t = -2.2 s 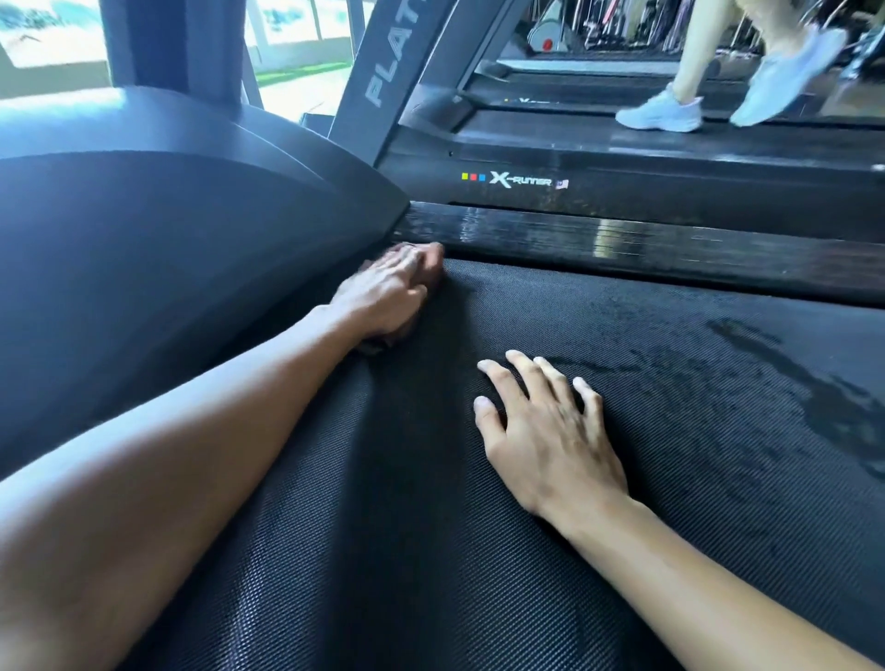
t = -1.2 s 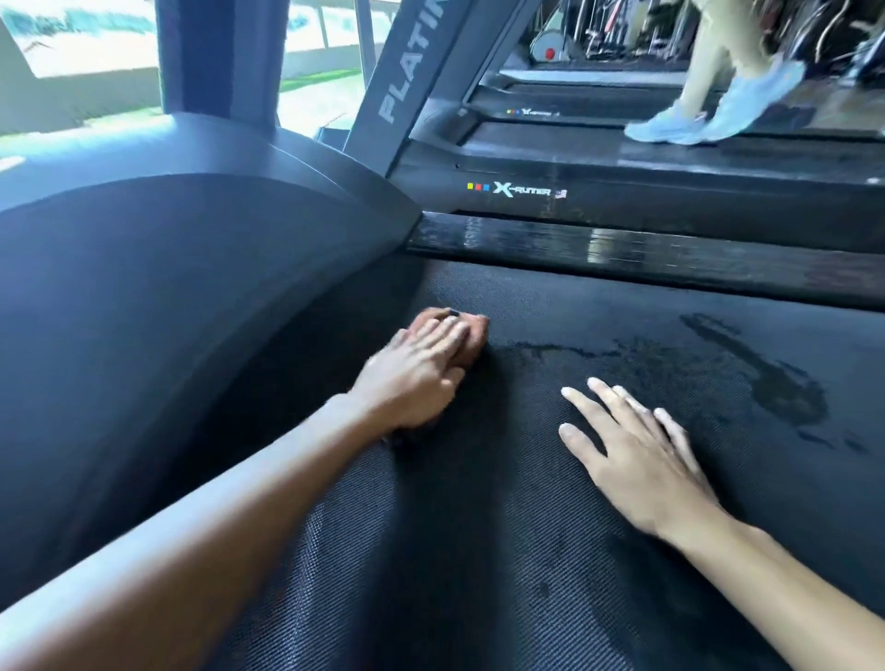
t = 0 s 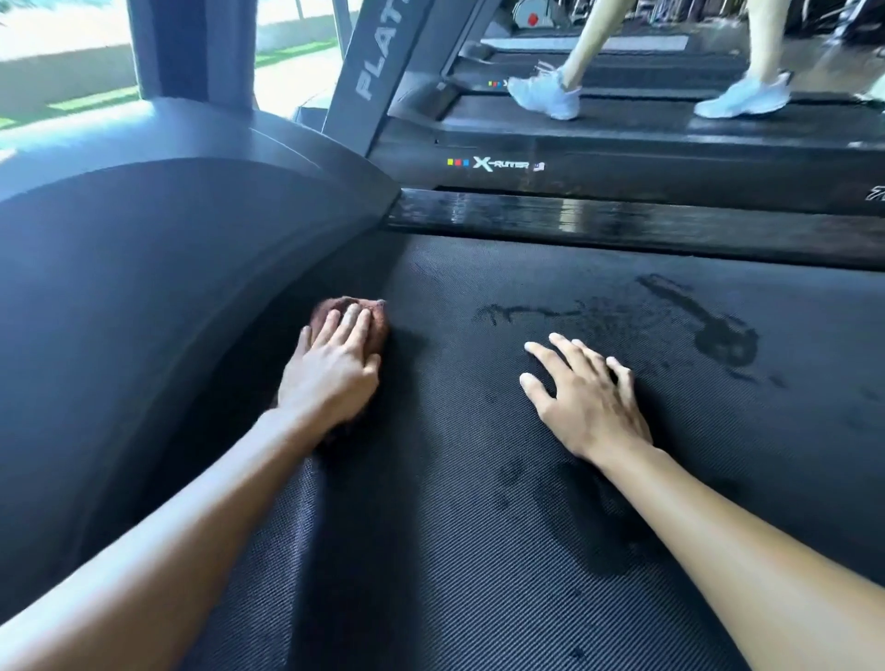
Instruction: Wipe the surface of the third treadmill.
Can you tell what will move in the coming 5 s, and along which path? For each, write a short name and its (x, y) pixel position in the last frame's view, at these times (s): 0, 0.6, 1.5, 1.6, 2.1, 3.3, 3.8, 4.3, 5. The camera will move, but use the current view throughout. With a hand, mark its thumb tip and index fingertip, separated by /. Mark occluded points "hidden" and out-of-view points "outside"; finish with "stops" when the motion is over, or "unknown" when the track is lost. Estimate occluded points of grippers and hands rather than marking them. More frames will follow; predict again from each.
folded reddish-brown cloth: (342, 349) (329, 384) (339, 470) (324, 474) (232, 507) (383, 619) (381, 532) (364, 474) (390, 393)
left hand: (376, 347)/(366, 299) (363, 381)/(356, 330) (381, 491)/(377, 412) (358, 489)/(353, 410) (298, 523)/(287, 441) (433, 667)/(437, 543) (414, 548)/(409, 457) (429, 481)/(400, 407) (423, 387)/(401, 336)
right hand: (529, 373)/(532, 338) (529, 374)/(531, 342) (477, 492)/(481, 441) (457, 603)/(462, 532) (465, 632)/(470, 555) outside/(566, 637) outside/(582, 638) (675, 490)/(684, 447) (670, 412)/(669, 388)

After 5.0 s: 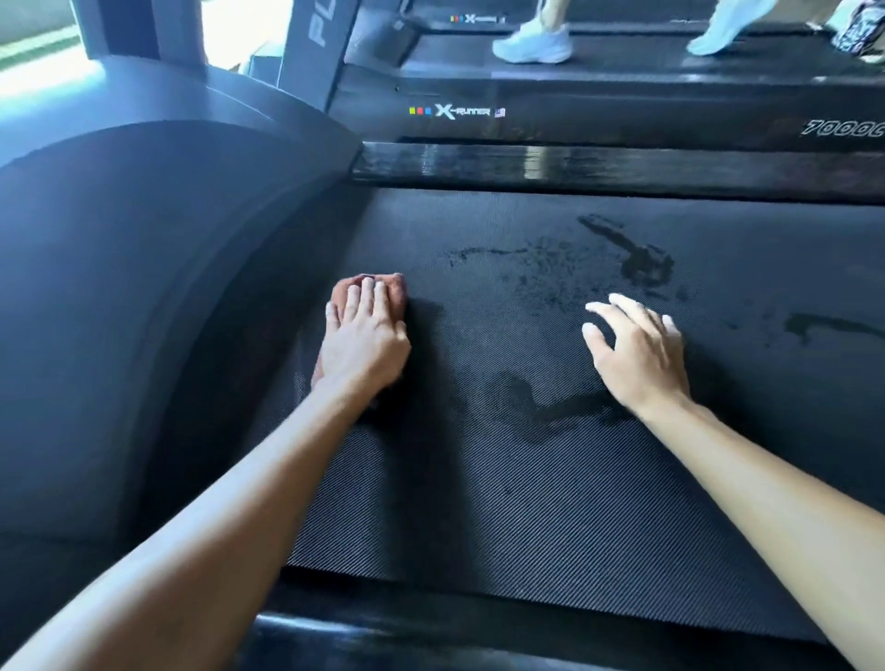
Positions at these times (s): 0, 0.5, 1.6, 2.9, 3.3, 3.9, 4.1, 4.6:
folded reddish-brown cloth: (364, 327) (432, 321) (397, 250) (447, 226) (448, 222) (449, 217) (426, 212) (474, 214)
left hand: (391, 320)/(369, 278) (449, 322)/(446, 274) (424, 247)/(413, 243) (473, 222)/(473, 193) unknown
right hand: (590, 325)/(592, 307) (576, 307)/(583, 283) (576, 308)/(581, 286) (546, 263)/(556, 240) unknown

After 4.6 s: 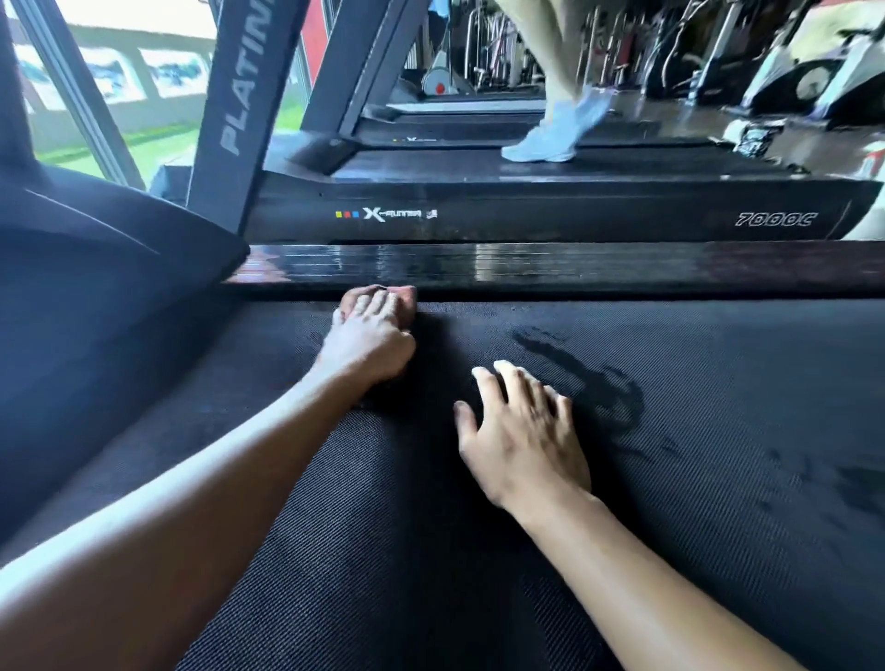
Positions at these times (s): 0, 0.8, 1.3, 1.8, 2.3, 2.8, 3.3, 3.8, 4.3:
folded reddish-brown cloth: (371, 329) (386, 363) (404, 350) (455, 333) (408, 396) (433, 398) (380, 519) outside outside
left hand: (405, 329)/(399, 289) (314, 393)/(314, 359) (313, 384)/(307, 346) (314, 386)/(311, 350) (309, 389)/(310, 352) (296, 396)/(308, 357) outside/(201, 553) outside/(193, 578) outside
right hand: (463, 407)/(478, 369) (462, 388)/(477, 364) (360, 335)/(375, 304) (415, 324)/(423, 297) (384, 381)/(375, 341) (388, 390)/(385, 349) (353, 533)/(338, 460) outside/(282, 638) outside

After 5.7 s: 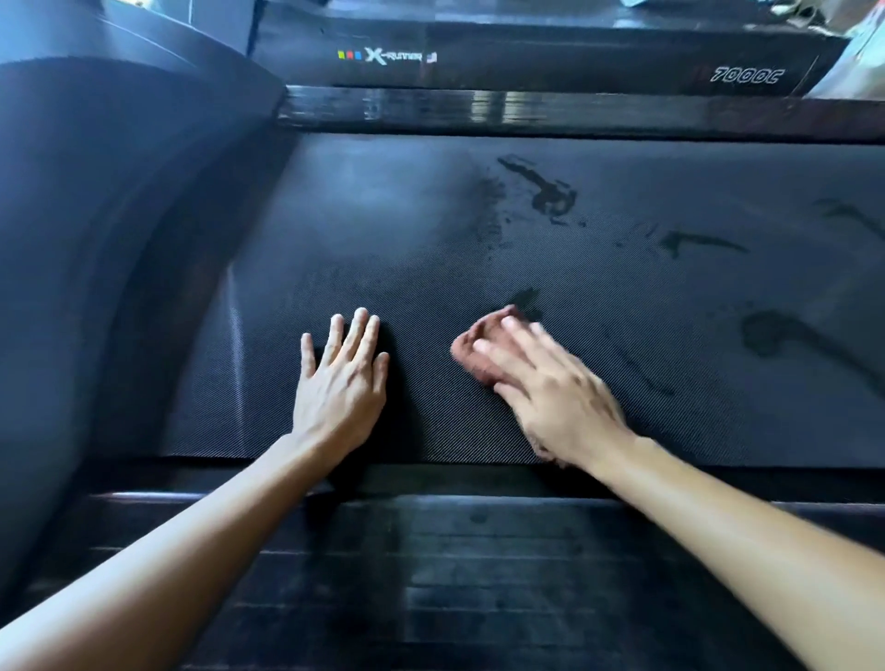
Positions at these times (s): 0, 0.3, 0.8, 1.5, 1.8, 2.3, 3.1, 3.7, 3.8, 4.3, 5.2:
folded reddish-brown cloth: (519, 374) (571, 362) (532, 399) (537, 305) (500, 301) (531, 252) (516, 279) (503, 254) (512, 251) (517, 210) (512, 166)
left hand: (383, 354)/(369, 312) (426, 334)/(414, 292) (445, 322)/(434, 286) (447, 321)/(428, 284) (449, 321)/(428, 285) (450, 321)/(429, 285) (447, 314)/(425, 284) (427, 252)/(409, 226) (427, 249)/(408, 224) (430, 207)/(420, 181) (432, 206)/(422, 181)
right hand: (498, 390)/(487, 345) (541, 369)/(536, 322) (526, 405)/(506, 360) (524, 311)/(507, 273) (500, 298)/(484, 261) (506, 252)/(509, 216) (498, 286)/(483, 251) (486, 261)/(474, 225) (503, 246)/(496, 211) (491, 212)/(487, 179) (484, 163)/(486, 142)

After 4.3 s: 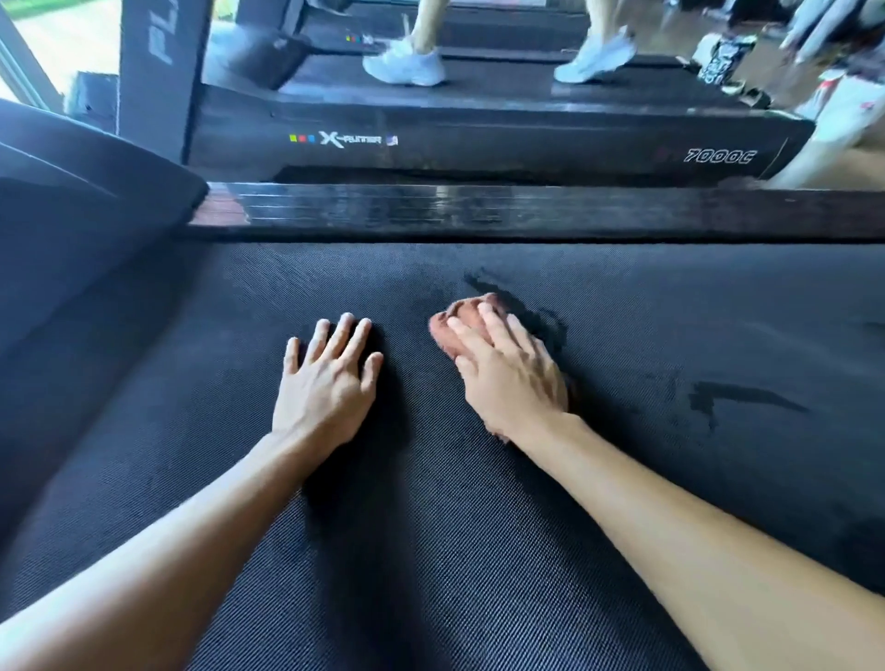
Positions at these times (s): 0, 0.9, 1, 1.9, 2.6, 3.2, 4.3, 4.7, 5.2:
folded reddish-brown cloth: (492, 357) (483, 286) (448, 289) (517, 265) (523, 281) (513, 330) (633, 483) (716, 565) (723, 644)
left hand: (374, 355)/(361, 315) (376, 353)/(364, 315) (378, 353)/(366, 315) (376, 352)/(366, 314) (376, 354)/(366, 316) (378, 354)/(368, 319) (477, 498)/(436, 429) (549, 631)/(505, 547) (552, 628)/(508, 541)
right hand: (457, 360)/(450, 315) (447, 284)/(449, 255) (418, 289)/(415, 262) (487, 261)/(486, 238) (503, 283)/(494, 256) (493, 331)/(484, 294) (608, 506)/(605, 446) (667, 602)/(649, 530) outside/(678, 593)

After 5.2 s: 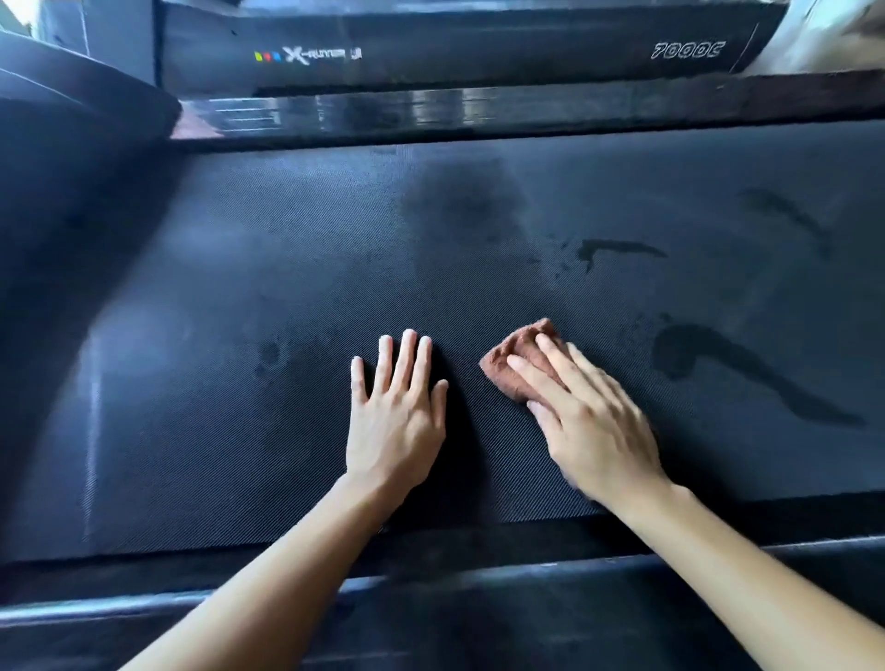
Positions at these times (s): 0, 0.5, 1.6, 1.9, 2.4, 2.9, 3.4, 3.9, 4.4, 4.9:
folded reddish-brown cloth: (549, 386) (580, 375) (593, 408) (616, 397) (628, 420) (550, 267) (589, 360) (550, 287) (596, 379) (530, 242)
left hand: (440, 385)/(420, 345) (477, 422)/(446, 380) (510, 359)/(480, 336) (503, 345)/(478, 305) (510, 344)/(479, 305) (515, 345)/(480, 306) (518, 347)/(481, 306) (515, 345)/(480, 307) (499, 326)/(477, 302) (464, 225)/(444, 203)
right hand: (540, 406)/(523, 359) (554, 378)/(555, 333) (588, 420)/(562, 385) (600, 414)/(578, 369) (603, 426)/(588, 375) (530, 264)/(524, 233) (561, 360)/(560, 317) (524, 277)/(522, 241) (560, 379)/(552, 330) (505, 232)/(503, 197)

